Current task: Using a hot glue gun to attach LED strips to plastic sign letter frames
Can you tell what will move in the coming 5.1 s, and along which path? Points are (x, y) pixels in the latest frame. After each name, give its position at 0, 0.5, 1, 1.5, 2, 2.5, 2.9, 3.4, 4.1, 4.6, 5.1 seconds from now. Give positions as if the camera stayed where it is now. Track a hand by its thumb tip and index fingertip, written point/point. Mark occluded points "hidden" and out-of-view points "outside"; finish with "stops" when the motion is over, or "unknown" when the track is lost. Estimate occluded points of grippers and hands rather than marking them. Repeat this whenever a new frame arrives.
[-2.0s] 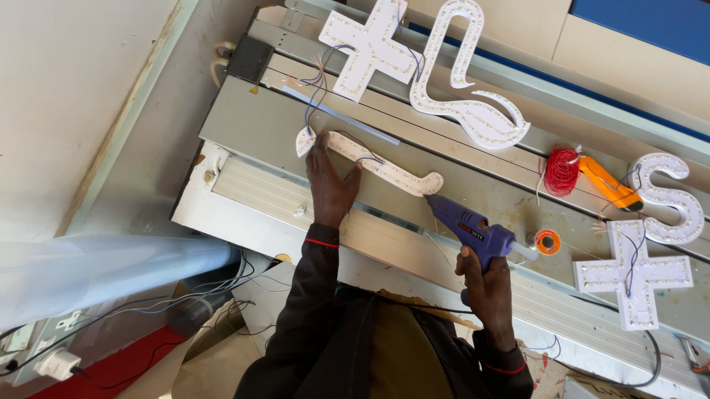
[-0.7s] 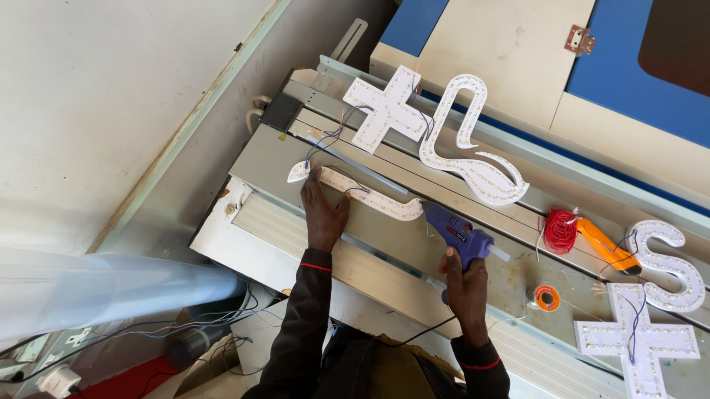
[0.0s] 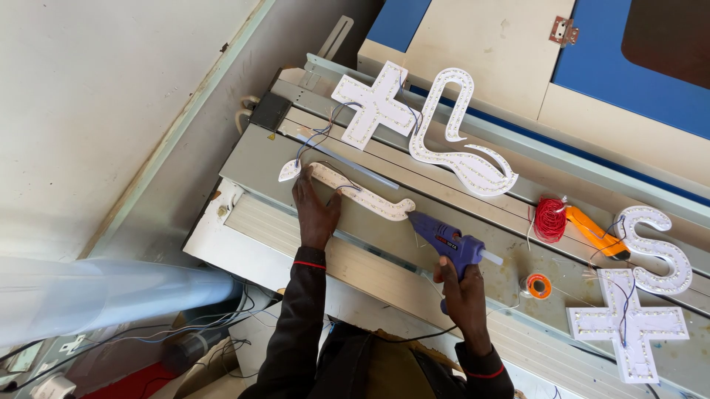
blue hot glue gun: (451, 245) (456, 248) (447, 241) (478, 240) (486, 242) (489, 238) (478, 230) (449, 235) (417, 240) (395, 237) (395, 237)
white J-shaped letter: (361, 195) (361, 195) (360, 194) (402, 219) (454, 242) (489, 258) stops
white cross-shaped letter: (375, 104) (375, 104) (375, 104) (375, 104) (375, 104) (375, 104) (375, 105) (372, 215) (361, 211) stops
small white teardrop piece: (290, 170) (290, 170) (290, 170) (290, 170) (290, 170) (290, 170) (290, 170) (239, 217) stops
left hand: (337, 193)/(310, 165) (337, 193)/(312, 166) (337, 192)/(312, 167) (370, 224)/(350, 192) (429, 245)/(416, 212) (387, 146)/(363, 120) (369, 140)/(354, 107) (358, 251)/(346, 226) (362, 246)/(339, 221) stops
right hand: (445, 260)/(440, 273) (447, 262)/(444, 274) (443, 249)/(429, 272) (474, 252)/(464, 250) (484, 257)/(464, 257) (486, 254)/(469, 250) (473, 245)/(461, 235) (447, 254)/(427, 254) (417, 255)/(403, 273) (392, 253)/(393, 274) (392, 254)/(396, 275)

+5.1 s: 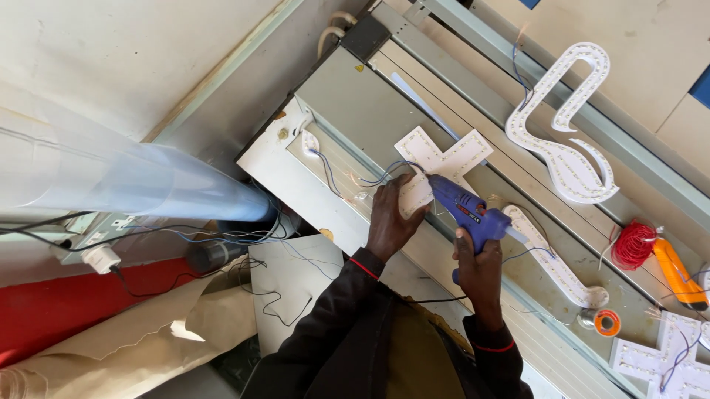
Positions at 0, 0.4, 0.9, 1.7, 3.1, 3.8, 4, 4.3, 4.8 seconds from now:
blue hot glue gun: (470, 213) (469, 213) (471, 211) (489, 204) (458, 180) (458, 177) (460, 165) (459, 162) (463, 169)
right hand: (462, 229)/(459, 252) (459, 230)/(458, 249) (463, 230)/(460, 252) (476, 217)/(468, 236) (452, 197)/(444, 216) (447, 193)/(447, 208) (450, 181)/(450, 197) (447, 175)/(448, 192) (453, 184)/(454, 203)

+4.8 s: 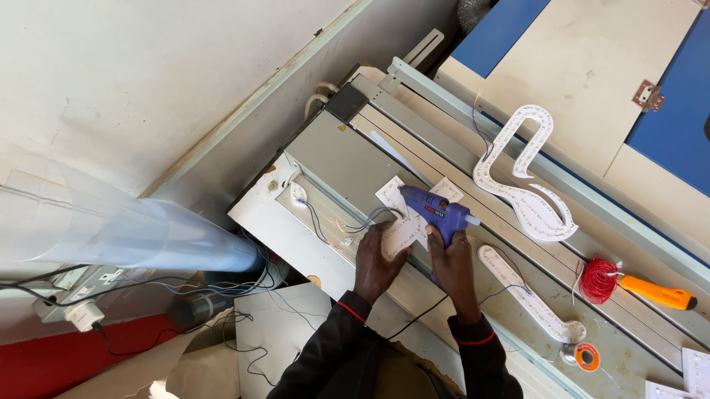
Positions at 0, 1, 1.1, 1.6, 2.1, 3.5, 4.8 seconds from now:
blue hot glue gun: (438, 213) (463, 243) (461, 241) (462, 244) (464, 257) (449, 253) (431, 263)
left hand: (410, 248)/(391, 223) (398, 247)/(374, 221) (397, 247)/(374, 222) (398, 248)/(375, 223) (400, 247)/(377, 223) (395, 252)/(368, 221) (394, 249)/(367, 220)
right hand: (430, 227)/(433, 244) (457, 259)/(450, 280) (455, 257)/(449, 276) (457, 261)/(449, 277) (458, 272)/(448, 288) (442, 269)/(436, 277) (429, 280)/(431, 290)

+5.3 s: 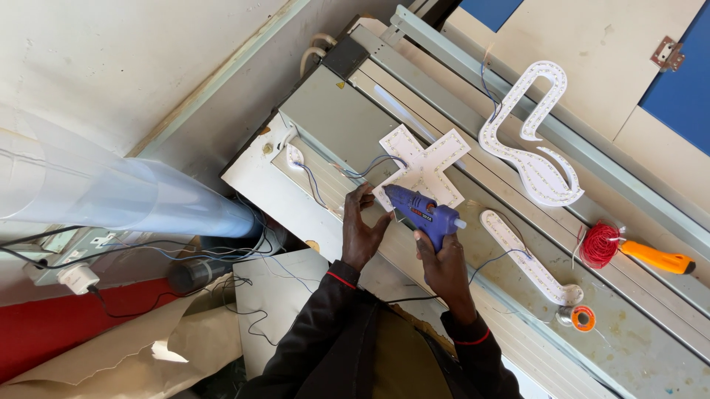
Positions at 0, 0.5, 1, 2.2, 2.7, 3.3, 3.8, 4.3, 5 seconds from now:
blue hot glue gun: (426, 215) (462, 228) (448, 228) (484, 243) (494, 243) (494, 233) (487, 233) (484, 211) (481, 197)
right hand: (420, 233)/(424, 242) (456, 245)/(447, 244) (443, 247)/(442, 259) (474, 254)/(469, 270) (484, 258)/(472, 273) (484, 243)/(476, 259) (477, 246)/(472, 262) (472, 224)/(469, 235) (468, 207)/(469, 222)

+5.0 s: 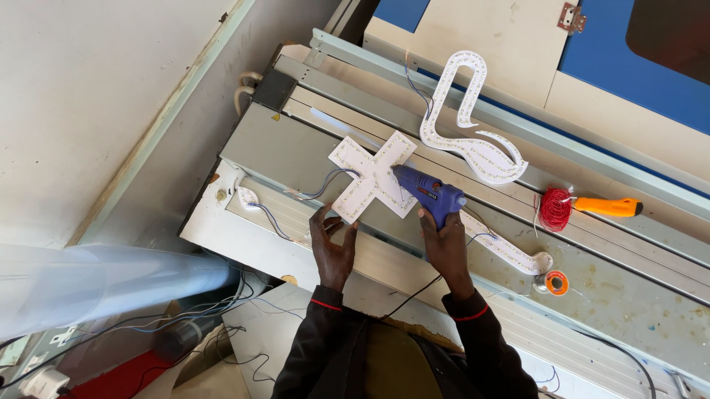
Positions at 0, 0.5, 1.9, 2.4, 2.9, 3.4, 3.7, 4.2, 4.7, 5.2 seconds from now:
blue hot glue gun: (433, 195) (437, 184) (447, 165) (455, 172) (457, 177) (517, 207) (600, 286) outside (624, 332) (544, 280)
white cross-shaped letter: (374, 175) (373, 175) (373, 175) (374, 176) (375, 175) (372, 181) (412, 193) (603, 265) (630, 276) (630, 276)
left hand: (356, 222)/(329, 206) (355, 224)/(328, 206) (355, 223)/(329, 206) (355, 224)/(329, 207) (356, 223)/(328, 206) (353, 228)/(320, 207) (384, 237)/(357, 217) (596, 300)/(601, 266) (520, 216)/(512, 190) (439, 132)/(418, 96)
right hand: (423, 208)/(429, 222) (427, 200)/(421, 205) (436, 176)/(439, 192) (449, 186)/(448, 195) (448, 189)/(452, 199) (514, 215)/(502, 216) (587, 279)/(571, 282) (644, 398)/(635, 372) (608, 344)/(589, 316) (526, 294)/(515, 272)

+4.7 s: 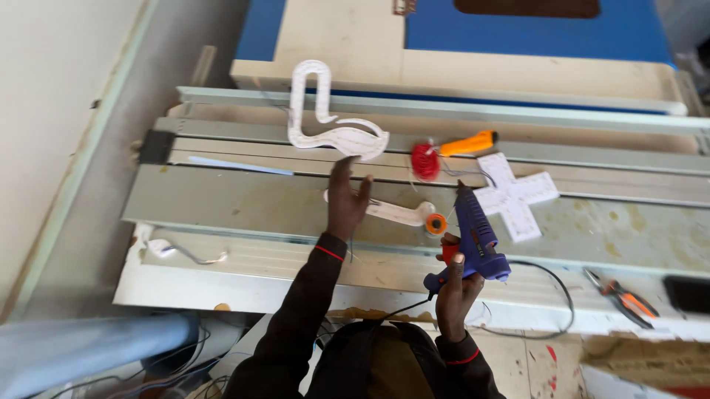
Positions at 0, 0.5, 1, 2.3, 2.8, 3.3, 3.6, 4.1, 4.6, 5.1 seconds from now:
blue hot glue gun: (475, 241) (401, 221) (406, 223) (373, 248) (358, 252) (356, 253) (356, 254) (355, 250) (366, 252) (352, 256)
white swan-shaped letter: (324, 140) (333, 142) (255, 184) (345, 204) stops
left hand: (370, 175)/(359, 157) (314, 132)/(283, 108) (226, 165)/(213, 146) (298, 242)/(293, 235) (301, 230)/(304, 221) (299, 227)/(304, 221) (299, 227)/(304, 224) (304, 223)/(302, 223) stops
right hand: (460, 255)/(452, 239) (386, 238)/(382, 224) (393, 240)/(390, 227) (372, 263)/(364, 267) (351, 267)/(356, 283) (345, 269)/(354, 279) (347, 270)/(352, 280) (347, 265)/(352, 278) (358, 271)/(362, 280) (345, 272)/(349, 286)

